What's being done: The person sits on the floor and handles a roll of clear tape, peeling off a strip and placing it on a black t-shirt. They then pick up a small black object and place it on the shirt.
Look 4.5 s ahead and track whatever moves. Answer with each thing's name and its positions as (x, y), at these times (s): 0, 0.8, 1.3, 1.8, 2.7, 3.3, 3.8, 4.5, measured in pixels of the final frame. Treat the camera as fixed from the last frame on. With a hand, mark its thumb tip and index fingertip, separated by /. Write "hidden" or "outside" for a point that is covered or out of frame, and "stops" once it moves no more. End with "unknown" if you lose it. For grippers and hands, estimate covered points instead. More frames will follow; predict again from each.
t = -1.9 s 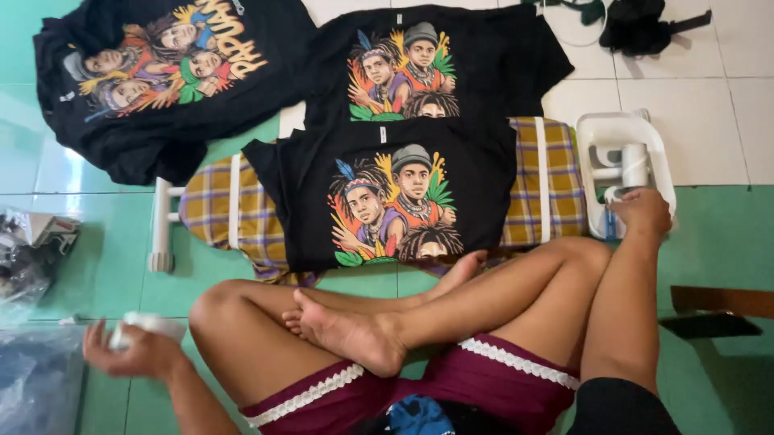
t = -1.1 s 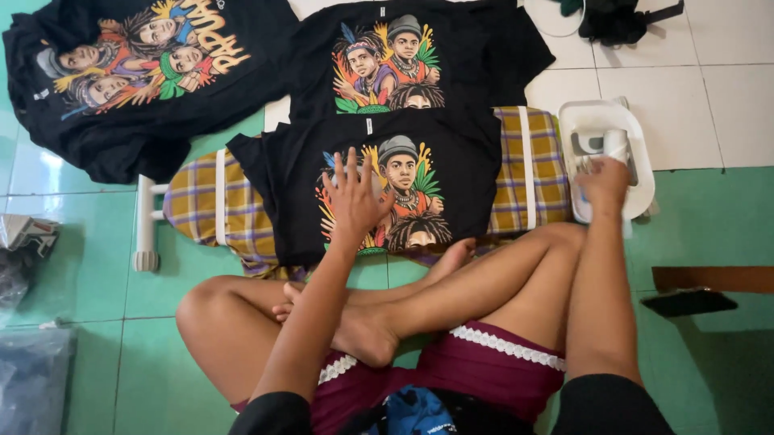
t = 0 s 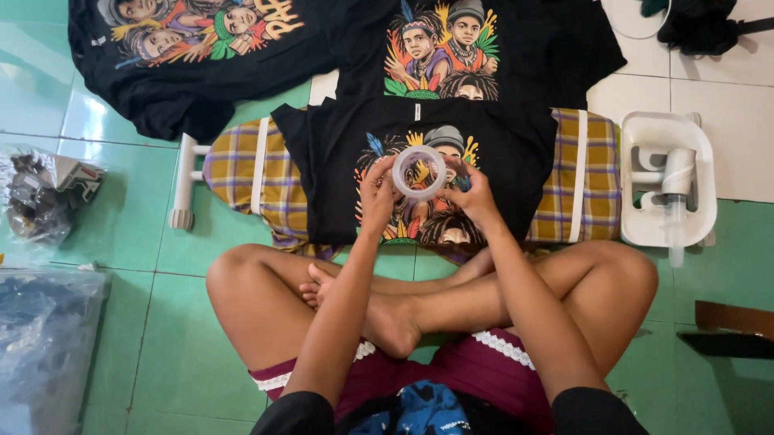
roll of clear tape: (418, 173) (417, 179) (418, 179) (417, 178) (433, 184) (432, 179) (432, 170) (429, 172)
left hand: (387, 166)/(394, 155) (391, 169)/(386, 159) (326, 164)/(329, 163) (321, 168)/(288, 146) (429, 199)/(413, 162) (417, 181)/(409, 159) (413, 176)/(401, 153) (421, 179)/(405, 157)

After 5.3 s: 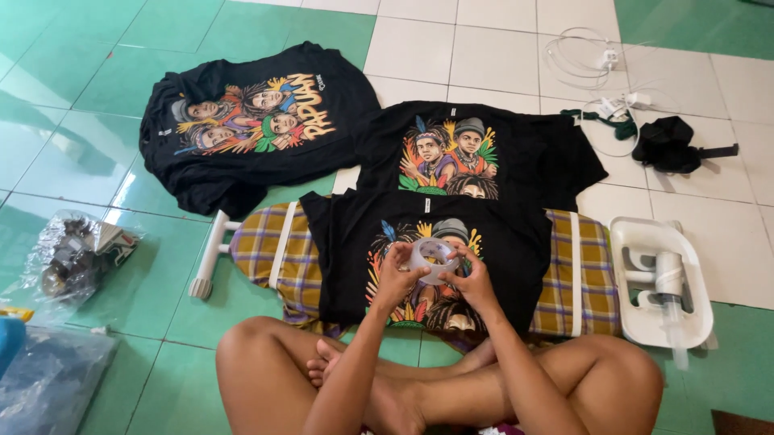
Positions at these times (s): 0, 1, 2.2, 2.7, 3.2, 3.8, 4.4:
roll of clear tape: (434, 260) (435, 260) (435, 260) (437, 263) (439, 266) (444, 272) (448, 278)
left hand: (432, 270)/(412, 246) (432, 269)/(412, 250) (431, 264)/(414, 258) (428, 262)/(417, 247) (415, 263)/(416, 258) (422, 276)/(417, 277) (428, 286)/(425, 285)
right hand: (436, 275)/(448, 259) (436, 272)/(447, 255) (436, 270)/(446, 254) (440, 265)/(447, 251) (445, 269)/(448, 252) (451, 286)/(449, 264) (449, 277)/(450, 265)

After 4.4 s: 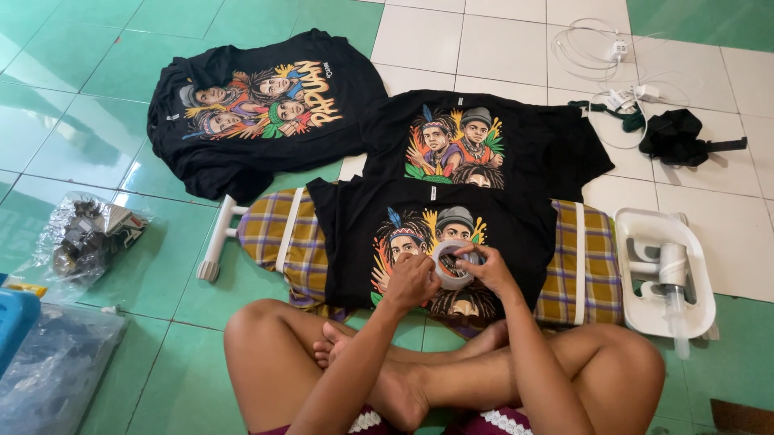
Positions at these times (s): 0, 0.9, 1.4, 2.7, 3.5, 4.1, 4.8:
left hand: (433, 272)/(431, 271) (442, 267)/(441, 255) (441, 262)/(440, 261) (437, 268)/(437, 269) (440, 263)/(439, 246) (446, 260)/(443, 250) (447, 260)/(444, 258)
right hand: (454, 265)/(455, 252) (465, 254)/(459, 242) stops

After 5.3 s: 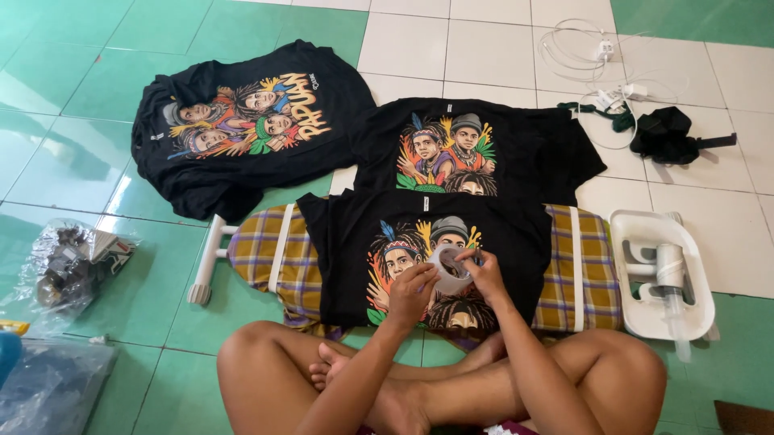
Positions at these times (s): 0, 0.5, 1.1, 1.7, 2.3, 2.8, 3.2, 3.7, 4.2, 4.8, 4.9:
left hand: (440, 274)/(438, 270) (433, 271)/(432, 271) (432, 279)/(429, 279) (410, 263)/(410, 262) (418, 261)/(420, 260) (413, 266)/(418, 271) (423, 269)/(424, 268) (425, 273)/(422, 268) (414, 266)/(412, 269) stops
right hand: (462, 264)/(454, 258) (461, 267)/(452, 261) (466, 268)/(456, 260) (434, 285)/(442, 276) (441, 282)/(445, 273) (445, 279)/(451, 269) (453, 265)/(455, 267) (445, 269)/(448, 265) (437, 276)/(449, 271) stops

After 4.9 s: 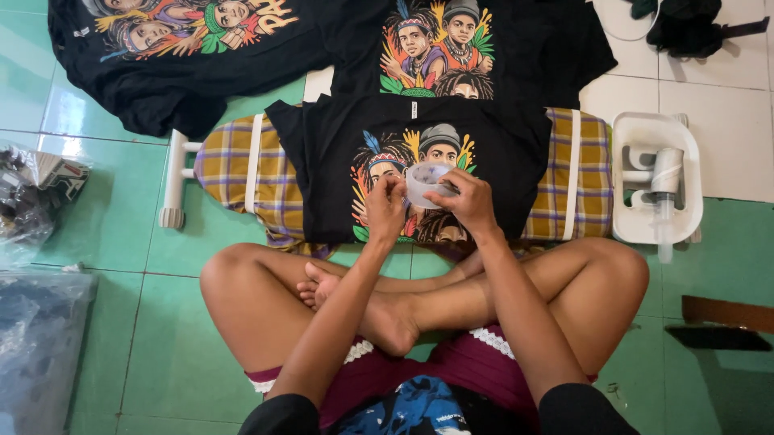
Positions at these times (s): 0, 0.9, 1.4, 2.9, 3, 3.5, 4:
roll of clear tape: (429, 186) (443, 186) (442, 181) (418, 169) (417, 169) (431, 176) (426, 178)
left hand: (400, 181)/(402, 186) (427, 192)/(415, 191) (425, 190)/(429, 196) (388, 188)/(382, 193) (385, 181)/(380, 186) (405, 182)/(400, 175) (413, 190)/(398, 180)
right hand: (425, 192)/(441, 186) (438, 188)/(453, 184) (440, 170)/(454, 171) (399, 138)/(425, 156) (394, 136)/(425, 155) (438, 136)/(439, 160) (429, 154)/(439, 165)

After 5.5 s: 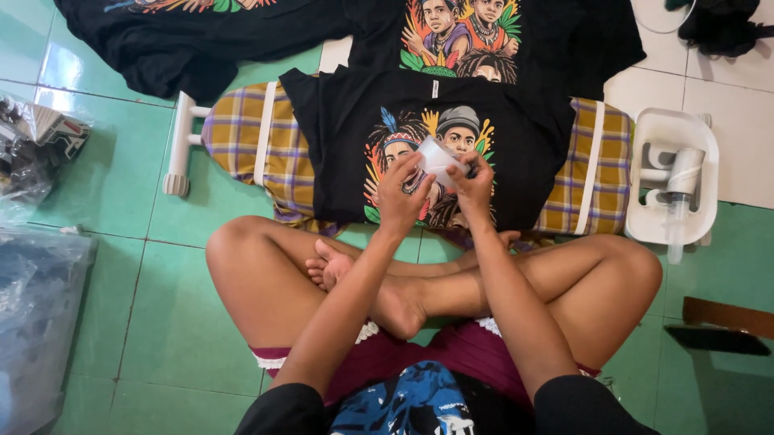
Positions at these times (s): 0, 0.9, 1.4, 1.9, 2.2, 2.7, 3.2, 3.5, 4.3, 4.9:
left hand: (434, 174)/(421, 154) (425, 166)/(411, 151) (418, 164)/(406, 151) (404, 163)/(402, 162) (401, 168)/(402, 167) (394, 159)/(399, 163) (427, 165)/(412, 147) (425, 165)/(413, 155) (423, 161)/(411, 154) (423, 164)/(411, 162)
right hand: (441, 166)/(458, 170) (432, 168)/(457, 161) (426, 169)/(451, 161) (418, 174)/(445, 165) (418, 175)/(442, 166) (431, 169)/(455, 160) (434, 171)/(451, 163) stops

